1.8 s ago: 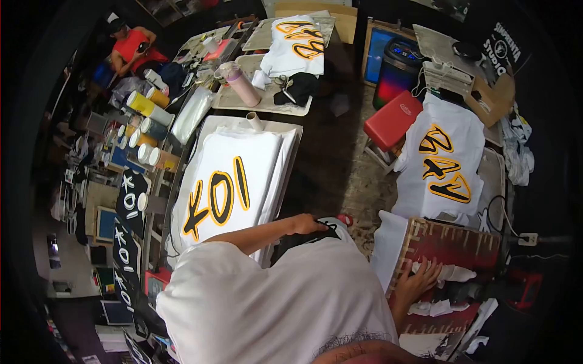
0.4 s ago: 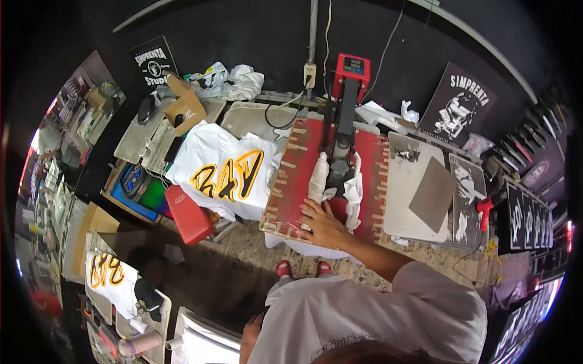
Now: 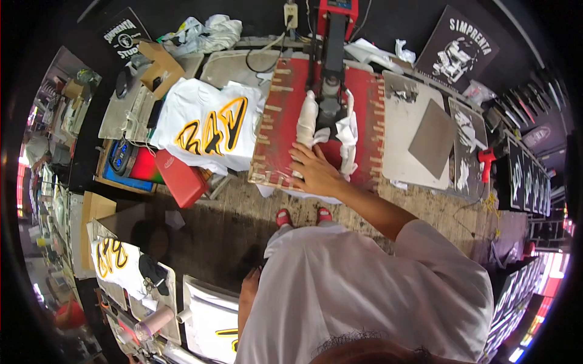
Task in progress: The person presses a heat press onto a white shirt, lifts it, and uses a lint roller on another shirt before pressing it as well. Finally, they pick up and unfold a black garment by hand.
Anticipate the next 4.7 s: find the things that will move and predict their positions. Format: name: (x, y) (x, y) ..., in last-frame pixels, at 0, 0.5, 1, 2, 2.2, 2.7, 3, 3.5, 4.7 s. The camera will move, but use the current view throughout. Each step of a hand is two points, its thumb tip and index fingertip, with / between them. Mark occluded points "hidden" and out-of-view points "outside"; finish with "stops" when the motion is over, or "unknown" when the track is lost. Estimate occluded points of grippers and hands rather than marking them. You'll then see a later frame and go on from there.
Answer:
left hand: (261, 271)/(262, 270) (266, 261)/(268, 261) (249, 243)/(256, 247) (301, 4)/outside (301, 1)/outside (298, 7)/outside (343, 10)/(346, 0) (367, 18)/(360, 8) (301, 8)/outside
right hand: (293, 179)/(295, 164) (295, 178)/(297, 164) (297, 179)/(297, 163) (300, 147)/(303, 129) stops

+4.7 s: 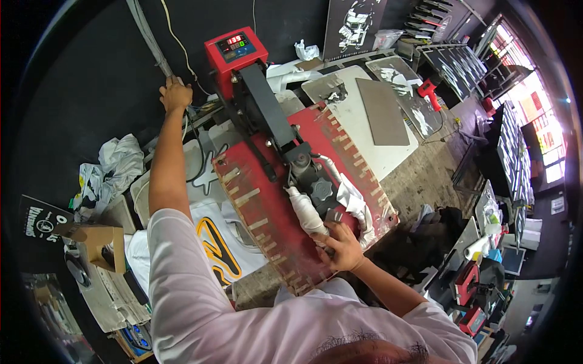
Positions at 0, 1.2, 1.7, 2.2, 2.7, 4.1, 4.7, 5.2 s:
red heat press top plate with cloth-wrapped handle: (308, 196) (308, 196) (308, 196) (308, 196) (308, 196) (320, 199) (351, 224) (351, 226)
left hand: (188, 81)/(175, 71) (269, 152)/(261, 150) (188, 77)/(175, 72) (209, 85)/(194, 77) (349, 210)/(341, 190) (324, 193)/(301, 197) (397, 292)/(381, 282) (392, 317)/(383, 306)
right hand: (322, 248)/(315, 234) (336, 259)/(330, 239) (330, 254)/(323, 234) (331, 254)/(324, 234) (332, 257)/(336, 230) (357, 279)/(360, 258) (385, 299)/(394, 290) (384, 311)/(386, 307)

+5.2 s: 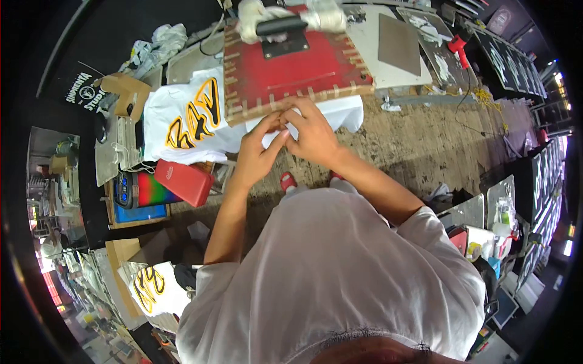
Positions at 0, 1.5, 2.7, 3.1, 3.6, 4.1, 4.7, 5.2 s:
red heat press top plate with cloth-wrapped handle: (293, 59) (271, 18) (295, 18) stops
left hand: (286, 130)/(280, 112) (138, 41)/(150, 42) outside outside outside outside outside outside
right hand: (287, 131)/(284, 115) outside outside (270, 18)/outside (269, 8)/outside outside (272, 18)/outside (269, 7)/outside

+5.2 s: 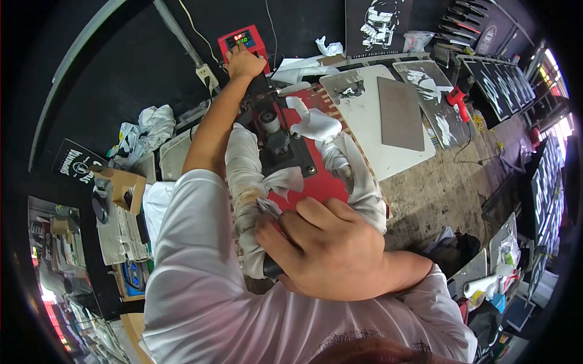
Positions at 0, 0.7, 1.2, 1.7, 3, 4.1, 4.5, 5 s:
red heat press top plate with cloth-wrapped handle: (305, 162) (303, 164) (302, 165) (302, 165) (309, 153) (219, 265) stops
left hand: (261, 57)/(238, 42) (261, 56)/(240, 45) (260, 55)/(239, 45) (260, 55)/(237, 43) (277, 62)/(264, 40) (270, 321)/(277, 317) (276, 320)/(284, 318) (274, 296)/(276, 282)
right hand: (288, 254)/(272, 227) (288, 254)/(272, 225) (289, 254)/(267, 221) (290, 254)/(269, 221) (292, 244)/(283, 224) (306, 267)/(303, 252) (278, 256)/(275, 229) (287, 240)/(292, 211)

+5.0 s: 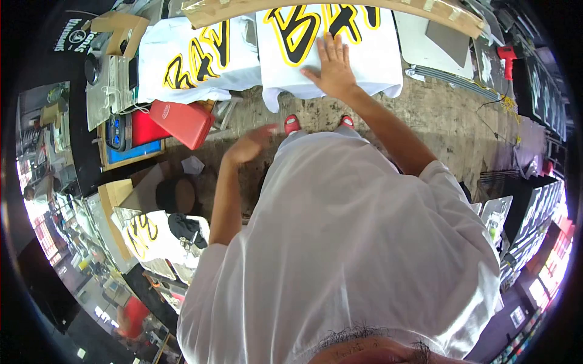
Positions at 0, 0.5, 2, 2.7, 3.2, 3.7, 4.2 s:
white T-shirt with BAD print: (328, 45) (343, 35) (332, 33) stops
white lint roller: hidden hidden hidden hidden (217, 267) (206, 238) (191, 186)
left hand: (268, 137)/(274, 122) (318, 62)/(301, 37) (307, 74)/(281, 46) (278, 68)/(270, 65) (218, 110)/(214, 110) (205, 261)/(204, 269) (212, 170)/(199, 161)

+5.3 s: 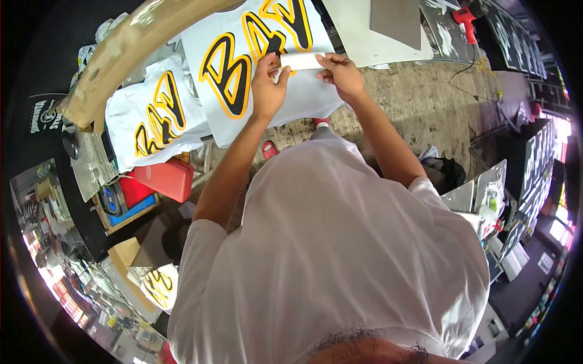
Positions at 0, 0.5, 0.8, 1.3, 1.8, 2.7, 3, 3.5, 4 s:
white lint roller: (302, 62) (302, 3) (291, 9) (275, 19) (269, 75) (242, 94) (226, 123) (189, 76) (223, 146)
left hand: (290, 65)/(278, 53) (286, 4)/(279, 5) unknown
right hand: (317, 55)/(317, 59) outside unknown

